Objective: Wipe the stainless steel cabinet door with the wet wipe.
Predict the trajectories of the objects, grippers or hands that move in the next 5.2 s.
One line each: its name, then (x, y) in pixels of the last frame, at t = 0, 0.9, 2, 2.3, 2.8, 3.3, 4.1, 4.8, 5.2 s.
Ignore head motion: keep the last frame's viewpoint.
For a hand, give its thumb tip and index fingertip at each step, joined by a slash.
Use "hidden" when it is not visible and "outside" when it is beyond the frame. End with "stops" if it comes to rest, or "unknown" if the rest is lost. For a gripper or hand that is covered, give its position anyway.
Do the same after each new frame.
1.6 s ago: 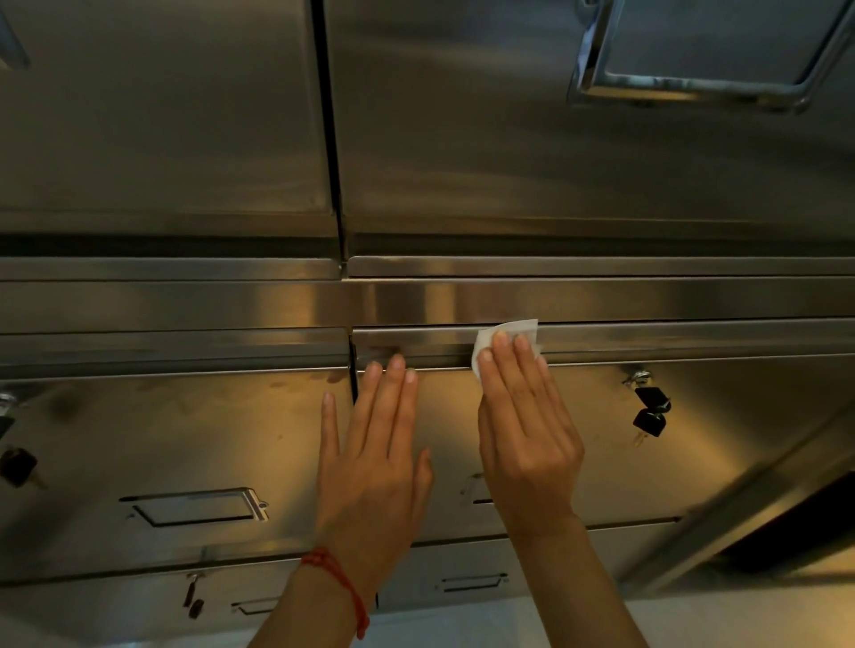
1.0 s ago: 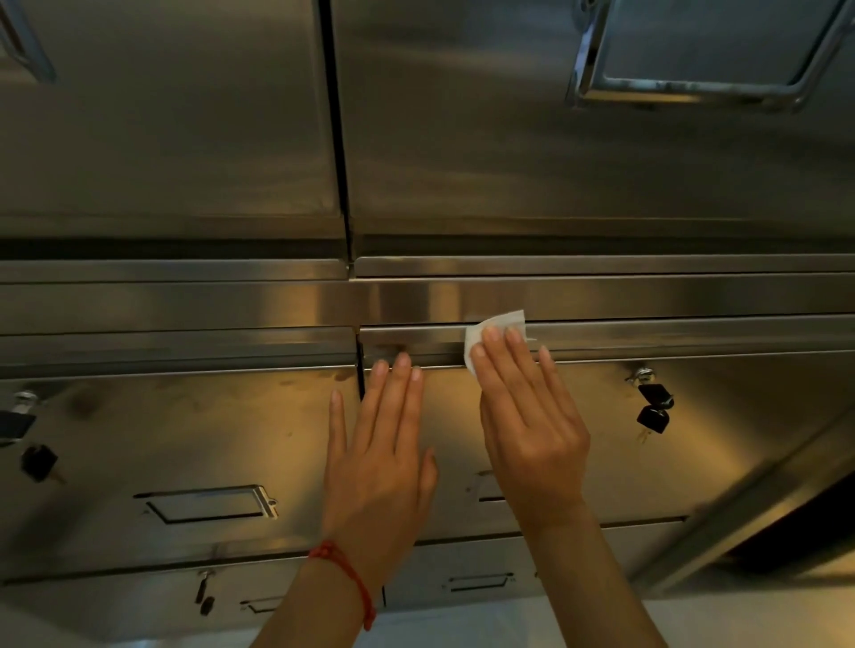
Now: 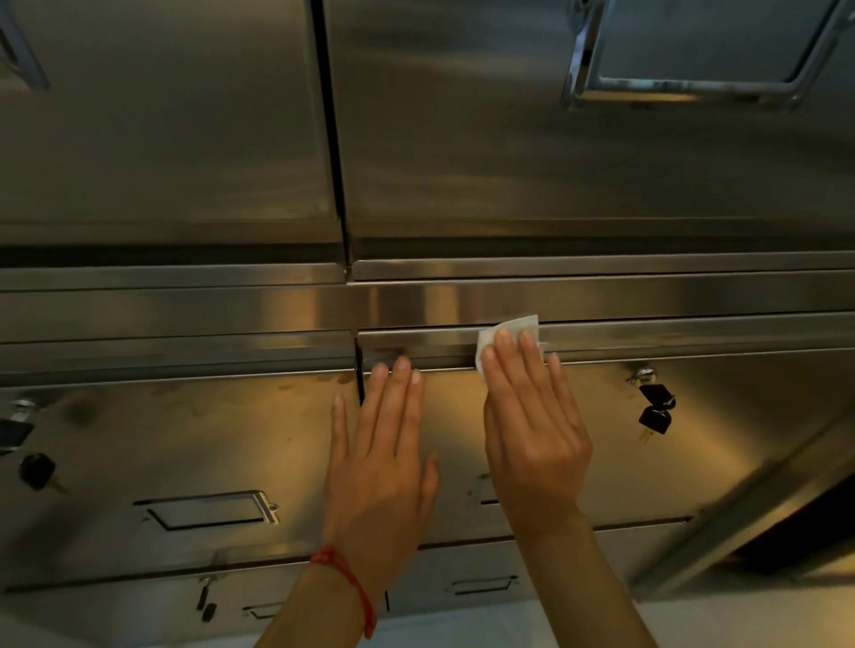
white wet wipe: (508, 342) (517, 343) (500, 341) (535, 342) (563, 342) (617, 338) (601, 338) (613, 336) (657, 337)
left hand: (428, 447)/(410, 371) (431, 447)/(409, 370) (432, 446)/(408, 372) (429, 445)/(409, 372) (466, 447)/(438, 374) (517, 438)/(494, 363) (521, 436)/(497, 363) (525, 432)/(493, 360) (566, 438)/(531, 363)
right hand: (500, 376)/(494, 343) (509, 376)/(503, 344) (498, 378)/(489, 344) (526, 378)/(524, 345) (556, 374)/(551, 342) (605, 372)/(607, 339) (599, 370)/(594, 341) (609, 367)/(598, 339) (652, 369)/(644, 337)

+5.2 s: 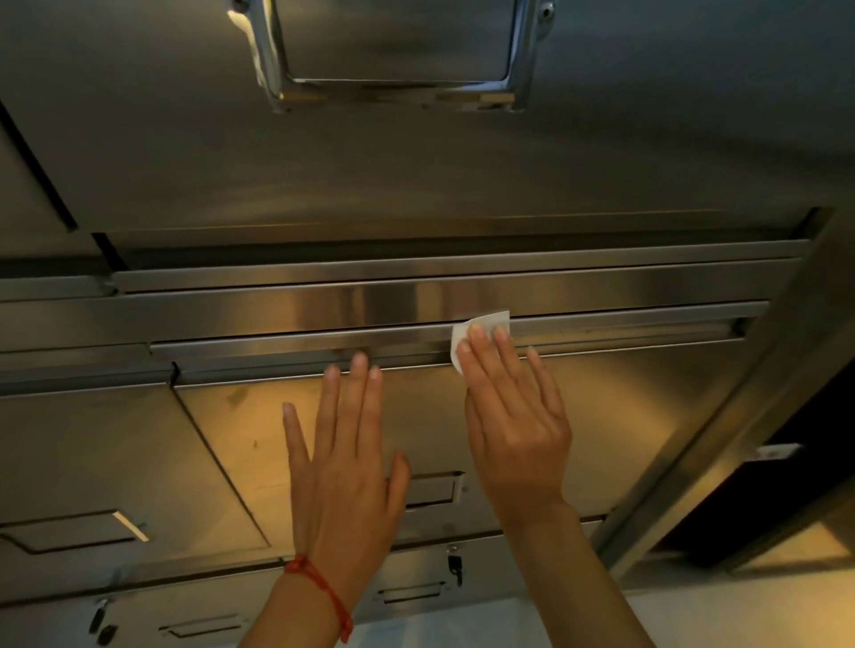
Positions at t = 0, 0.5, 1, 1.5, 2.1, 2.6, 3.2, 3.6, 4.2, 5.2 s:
white wet wipe: (481, 338) (488, 336) (515, 334) (528, 333) (533, 336) (558, 334) (587, 334) (613, 331) (622, 329) (662, 328)
left hand: (397, 444)/(367, 368) (443, 440)/(422, 367) (447, 439)/(424, 365) (442, 441)/(424, 365) (450, 432)/(423, 367) (453, 421)/(422, 365) (448, 428)/(421, 367) (452, 422)/(421, 367) stops
right hand: (477, 371)/(469, 339) (484, 369)/(476, 338) (509, 366)/(505, 335) (517, 364)/(515, 336) (528, 369)/(522, 338) (555, 368)/(550, 337) (574, 364)/(575, 335) (598, 361)/(600, 332) (611, 362)/(612, 330) (648, 355)/(653, 328)

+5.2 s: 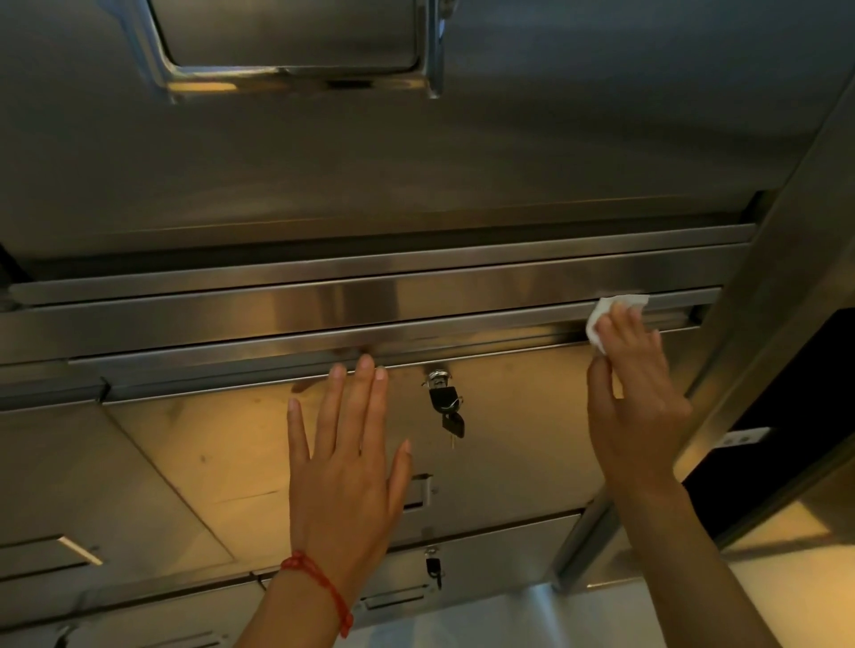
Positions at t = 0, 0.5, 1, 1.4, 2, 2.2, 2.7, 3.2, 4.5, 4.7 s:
white wet wipe: (616, 319) (610, 316) (600, 318) (629, 315) (628, 315) (632, 314) (657, 310) (663, 310) (670, 314) (652, 316)
left hand: (405, 424)/(373, 370) (410, 422)/(372, 370) (421, 419)/(377, 367) (530, 435)/(499, 365) (561, 405)/(517, 355) (554, 412)/(516, 355) (552, 404)/(517, 345) (552, 397)/(516, 345) (554, 400)/(518, 347) (550, 405)/(520, 346)
right hand: (603, 348)/(607, 319) (600, 348)/(605, 317) (590, 349)/(591, 317) (621, 347)/(622, 315) (622, 349)/(621, 317) (619, 349)/(620, 318) (647, 338)/(644, 314) (657, 339)/(651, 313) (663, 341)/(658, 316) (650, 343)/(641, 317)

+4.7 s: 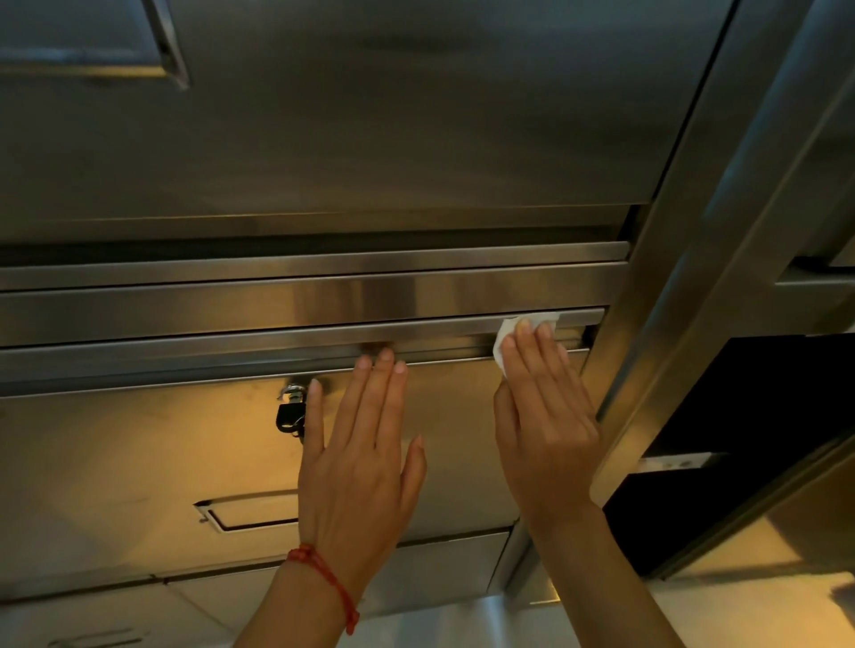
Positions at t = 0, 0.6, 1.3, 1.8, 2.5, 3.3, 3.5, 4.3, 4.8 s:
white wet wipe: (525, 337) (450, 341) (353, 349) (276, 354) (125, 363) outside outside outside outside
left hand: (414, 427)/(391, 362) (351, 435)/(322, 368) (274, 445)/(247, 376) (214, 453)/(189, 383) (113, 462)/(84, 389) outside outside outside outside
right hand: (518, 366)/(517, 337) (441, 370)/(445, 339) (336, 378)/(350, 348) (260, 384)/(269, 353) (101, 400)/(122, 362) outside outside outside outside

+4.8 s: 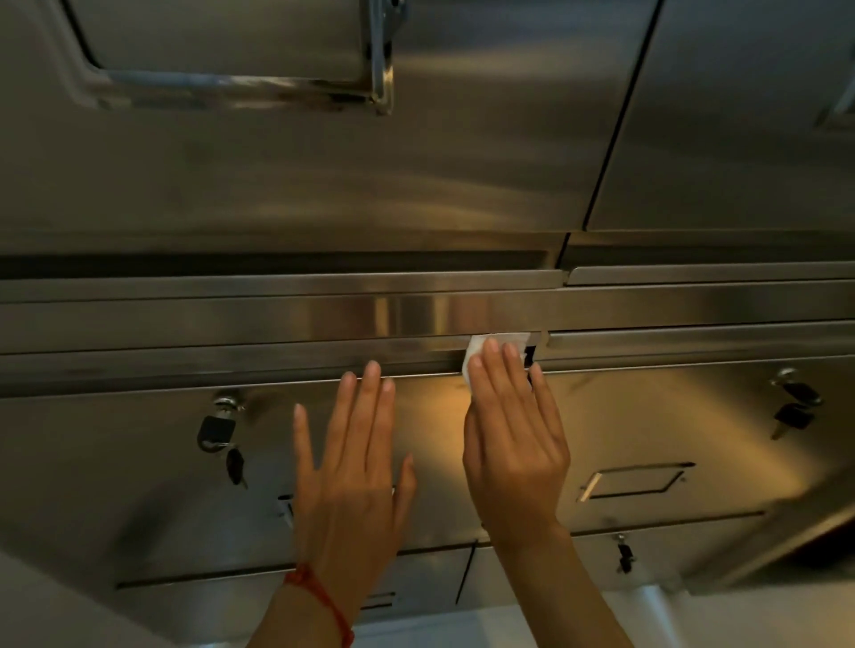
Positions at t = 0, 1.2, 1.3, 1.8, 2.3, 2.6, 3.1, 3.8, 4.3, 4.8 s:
white wet wipe: (494, 357) (459, 356) (483, 354) (476, 356) (461, 356) (470, 355) (431, 360) (384, 360) (409, 359) (456, 356)
left hand: (407, 445)/(377, 378) (392, 440)/(371, 377) (392, 440)/(370, 378) (391, 443)/(371, 379) (387, 443)/(370, 379) (388, 442)/(371, 378) (361, 445)/(336, 381) (337, 446)/(317, 378) stops
right hand: (483, 385)/(481, 354) (455, 388)/(449, 354) (475, 385)/(473, 350) (468, 385)/(466, 350) (451, 385)/(450, 350) (466, 384)/(462, 348) (426, 388)/(422, 353) (382, 391)/(375, 356) (401, 389)/(395, 354) (447, 385)/(446, 350)

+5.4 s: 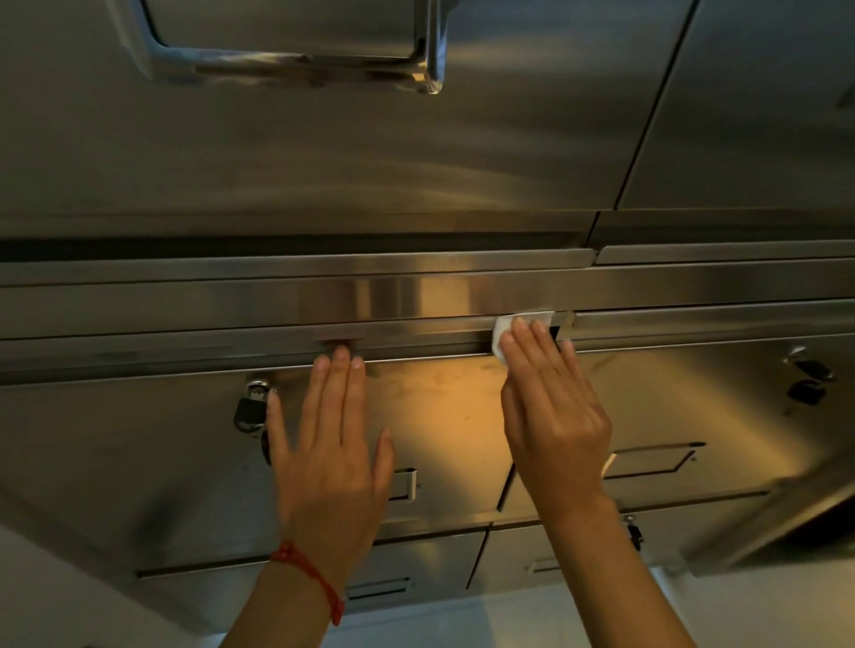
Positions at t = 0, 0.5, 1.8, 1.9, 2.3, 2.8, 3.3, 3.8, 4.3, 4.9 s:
white wet wipe: (522, 334) (542, 335) (365, 344) (354, 345) (323, 346) (297, 344) (285, 347) (269, 351) (355, 342) (343, 344)
left hand: (380, 420)/(350, 357) (380, 421)/(349, 359) (271, 445)/(234, 377) (254, 445)/(216, 378) (229, 443)/(202, 374) (226, 445)/(208, 375) (231, 438)/(209, 376) stops
right hand: (519, 364)/(515, 329) (533, 364)/(536, 331) (354, 380)/(351, 339) (343, 382)/(340, 342) (318, 382)/(311, 343) (286, 380)/(286, 341) (273, 381)/(272, 340) (268, 385)/(255, 347) (347, 376)/(346, 338) (328, 379)/(329, 341)

